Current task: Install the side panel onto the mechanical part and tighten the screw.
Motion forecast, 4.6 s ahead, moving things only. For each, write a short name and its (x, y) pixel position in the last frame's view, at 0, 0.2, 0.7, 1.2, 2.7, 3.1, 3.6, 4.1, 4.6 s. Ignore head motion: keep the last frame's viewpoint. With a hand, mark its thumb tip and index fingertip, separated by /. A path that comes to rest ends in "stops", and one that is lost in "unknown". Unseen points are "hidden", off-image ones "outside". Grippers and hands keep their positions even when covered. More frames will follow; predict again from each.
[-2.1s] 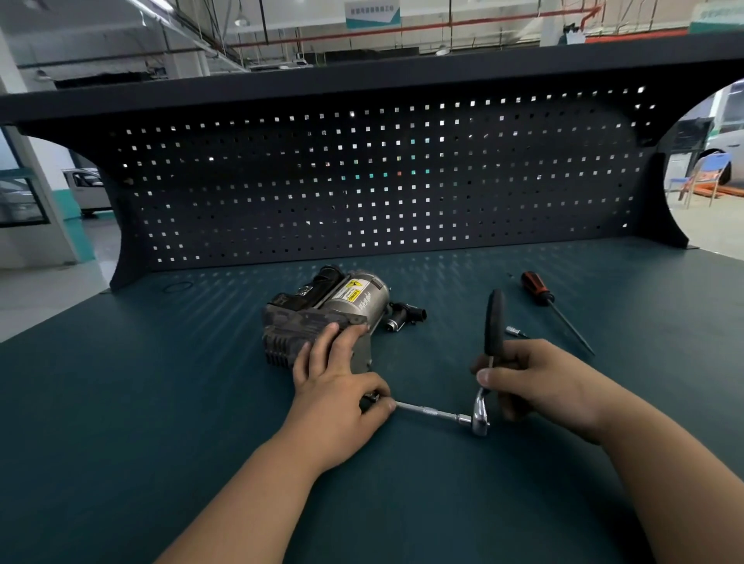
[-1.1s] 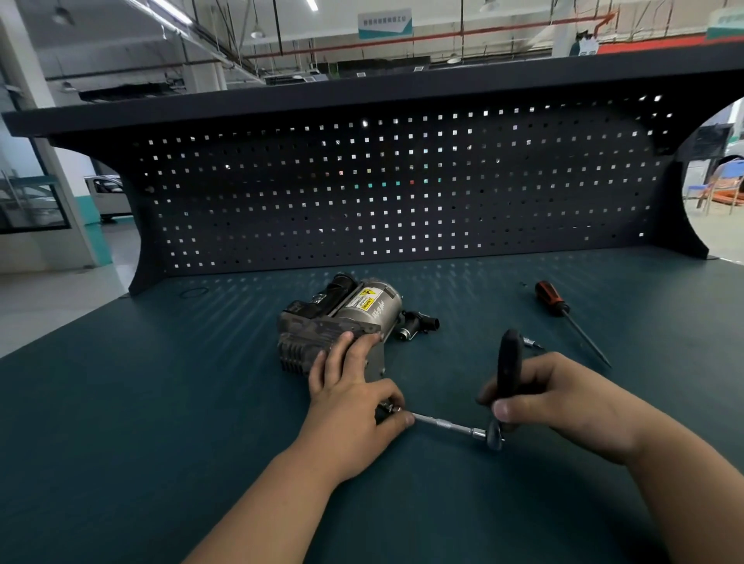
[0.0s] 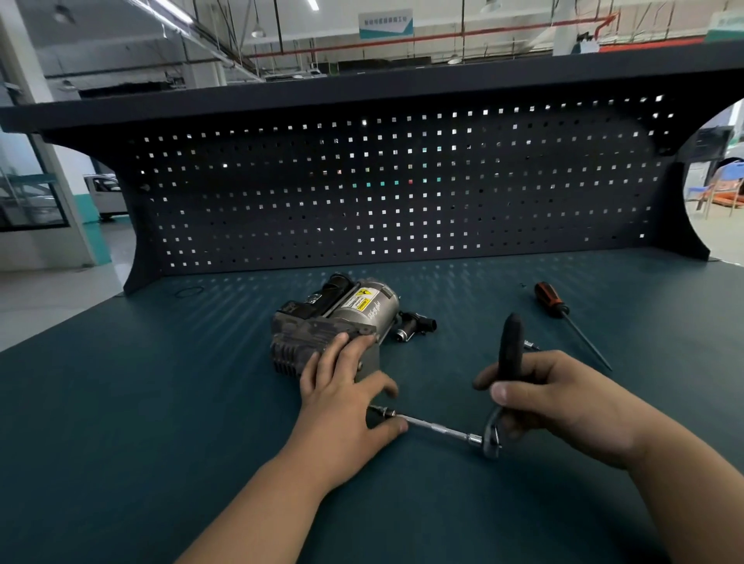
left hand: (414, 423)/(399, 397) (412, 422)/(397, 410) (413, 422)/(398, 414) (408, 426)/(403, 384) (409, 412)/(402, 408) stops
right hand: (478, 402)/(475, 396) (484, 376)/(485, 388) (494, 425)/(472, 398) (483, 378)/(504, 403) (487, 399)/(482, 397) (482, 402)/(489, 401) (488, 395)/(487, 387) (488, 387)/(494, 392) (487, 425)/(484, 407)

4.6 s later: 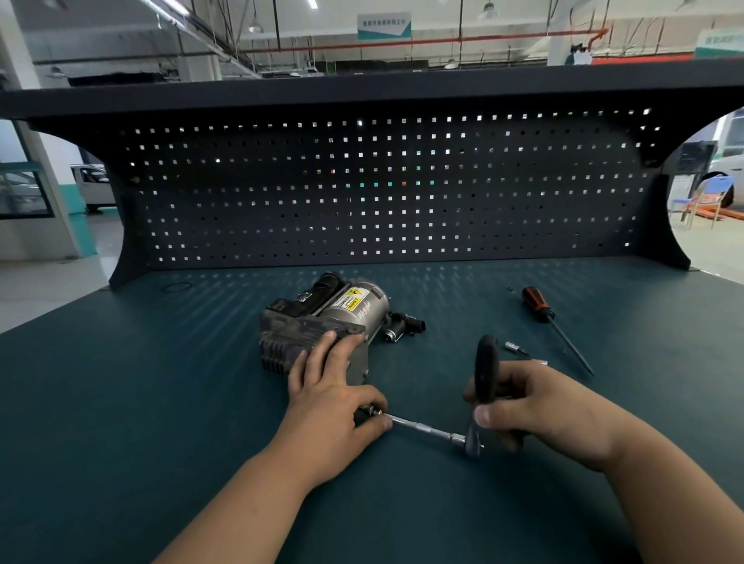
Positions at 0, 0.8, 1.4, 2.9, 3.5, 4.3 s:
right hand: (471, 425)/(469, 408) (466, 390)/(467, 390) (477, 376)/(478, 378) (474, 446)/(452, 423) (476, 387)/(492, 413) (471, 385)/(486, 399)

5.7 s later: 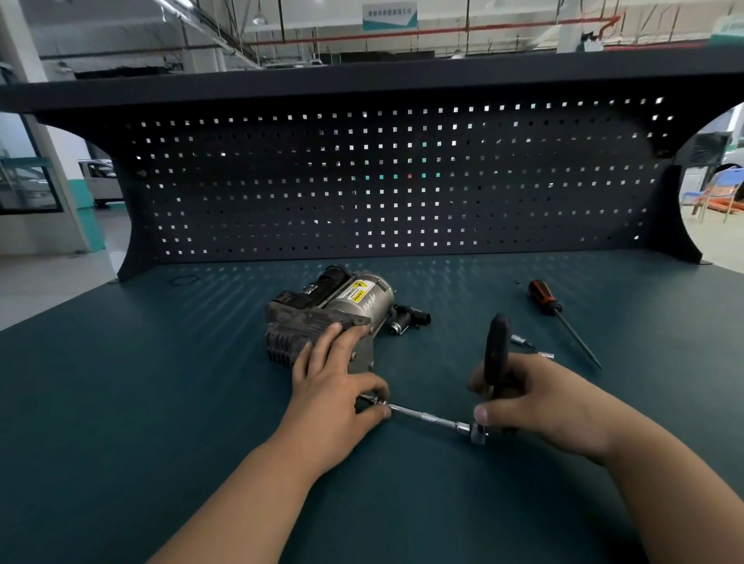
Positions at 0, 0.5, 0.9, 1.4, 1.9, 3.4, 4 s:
right hand: (465, 420)/(467, 392) (471, 381)/(490, 407) (473, 372)/(491, 393) (472, 383)/(488, 407) (470, 410)/(482, 408) (471, 404)/(469, 398) (472, 390)/(475, 394)

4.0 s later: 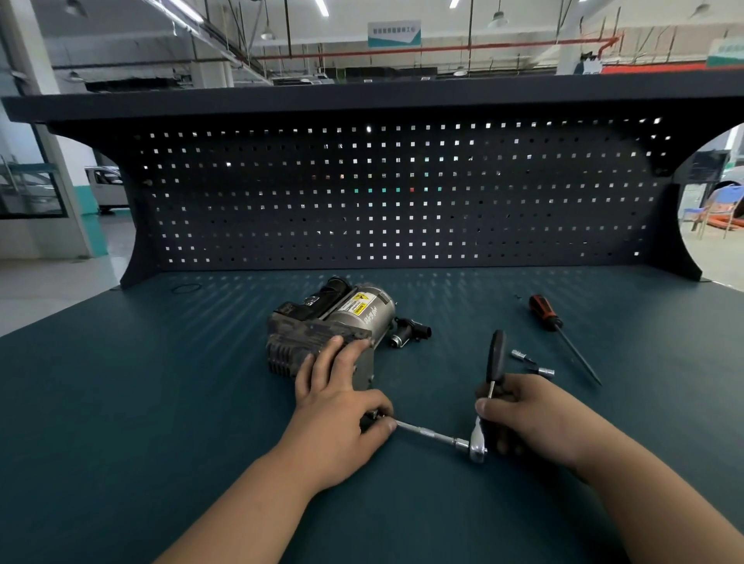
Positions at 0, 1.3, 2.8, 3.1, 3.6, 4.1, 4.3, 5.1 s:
black-handled ratchet wrench with extension bar: (480, 419) (482, 430) (483, 421) (481, 437) (483, 425) (484, 430) (484, 418) (482, 430)
right hand: (472, 405)/(475, 410) (463, 441)/(469, 423) (482, 379)/(497, 404) (482, 453)/(479, 435) (481, 387)/(489, 403) (482, 409)/(467, 394) (486, 392)/(477, 380) (460, 457)/(466, 459)

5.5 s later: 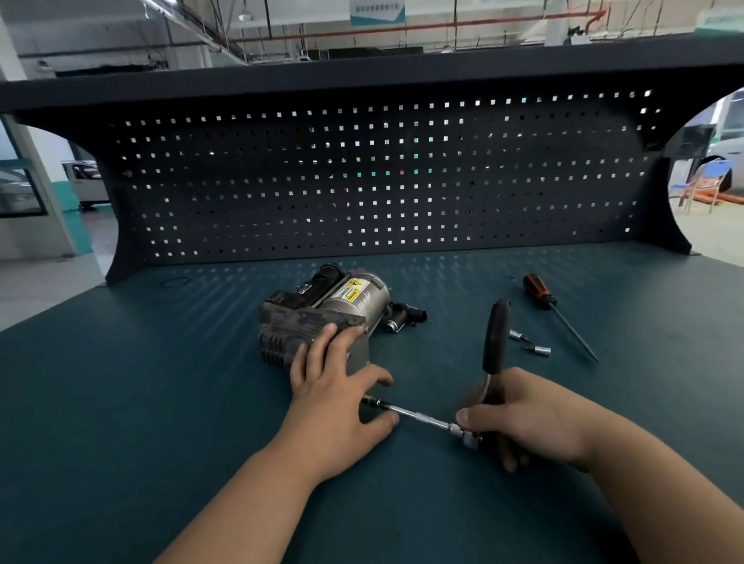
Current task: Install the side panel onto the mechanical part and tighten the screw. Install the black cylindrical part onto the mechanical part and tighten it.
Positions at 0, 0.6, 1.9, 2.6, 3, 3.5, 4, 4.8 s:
metal air compressor assembly with yellow label: (325, 314) (314, 318) (291, 348) (298, 354) (307, 372) (313, 362) (317, 363) (322, 326)
black-handled ratchet wrench with extension bar: (481, 401) (524, 366) stops
left hand: (402, 417)/(393, 380) (295, 401)/(308, 343) (321, 408)/(285, 315) (323, 427)/(299, 330) (332, 453)/(303, 350) (331, 415)/(279, 354) (265, 350)/(282, 325) (290, 317)/(285, 309)
right hand: (455, 419)/(468, 440) (513, 364)/(517, 384) (375, 354)/(387, 285) (342, 377)/(345, 321) (349, 397)/(358, 340) (294, 353)/(243, 286) (360, 279)/(340, 267) (392, 336)/(393, 310)

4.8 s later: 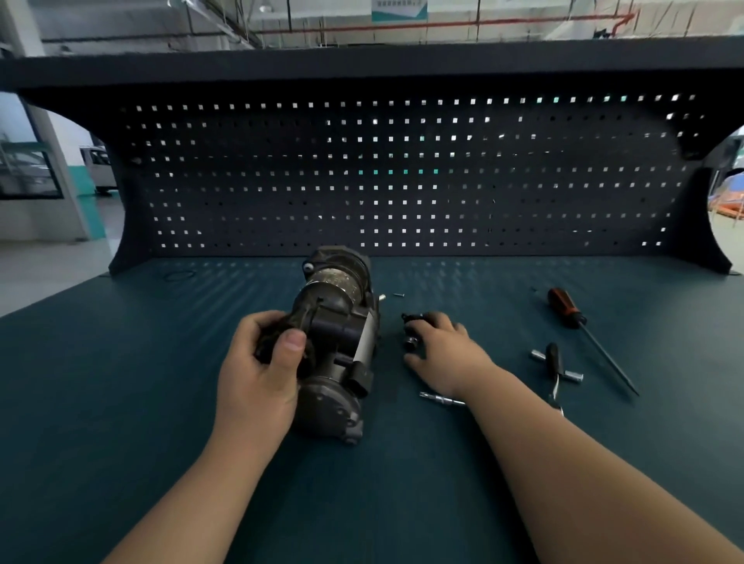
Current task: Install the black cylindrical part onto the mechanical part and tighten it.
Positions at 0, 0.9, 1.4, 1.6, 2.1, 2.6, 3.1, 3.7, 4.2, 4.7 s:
metal air compressor assembly with yellow label: (331, 341) (340, 337) (351, 342) (343, 341) (342, 343) (338, 346) (342, 348) (344, 346) (338, 346) (336, 347)
small black cylindrical part with metal bracket: (416, 327) (410, 353) (415, 336) (393, 340) (383, 334) (377, 331) (382, 329) (408, 321) (376, 344) (375, 348)
left hand: (296, 333)/(291, 320) (417, 349)/(387, 335) (392, 342)/(365, 280) (365, 360)/(349, 302) (362, 381)/(355, 304) (362, 381)/(358, 303) (365, 366)/(356, 302) (352, 341)/(357, 306) (373, 375)/(354, 302) (380, 395)/(355, 308)
right hand: (406, 350)/(407, 320) (422, 340)/(423, 349) (411, 331)/(404, 336) (382, 339)/(376, 348) (371, 343)/(370, 334) (385, 318)/(372, 325) (382, 317)/(365, 313) (401, 322)/(407, 301) (368, 361)/(387, 339) (383, 368)/(399, 320)

